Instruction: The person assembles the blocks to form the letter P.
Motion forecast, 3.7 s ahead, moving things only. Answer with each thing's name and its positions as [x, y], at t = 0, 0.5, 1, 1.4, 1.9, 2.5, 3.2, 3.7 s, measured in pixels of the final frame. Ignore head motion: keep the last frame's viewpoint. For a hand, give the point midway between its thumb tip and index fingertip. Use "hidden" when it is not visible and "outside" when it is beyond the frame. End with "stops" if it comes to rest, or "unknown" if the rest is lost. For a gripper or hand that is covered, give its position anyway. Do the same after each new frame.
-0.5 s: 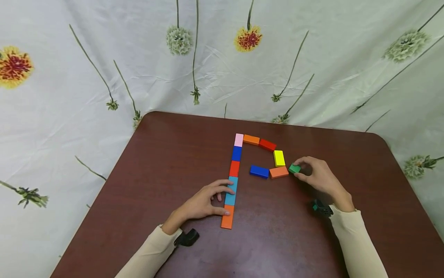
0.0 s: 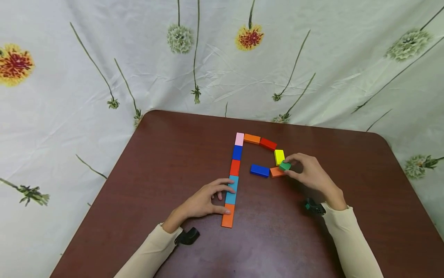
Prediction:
small green block: [285, 166] [271, 162] [250, 165] [245, 166] stops
right hand: [276, 167] [262, 164] [242, 166] [236, 168] [236, 169] [242, 168] [260, 172] [261, 172]

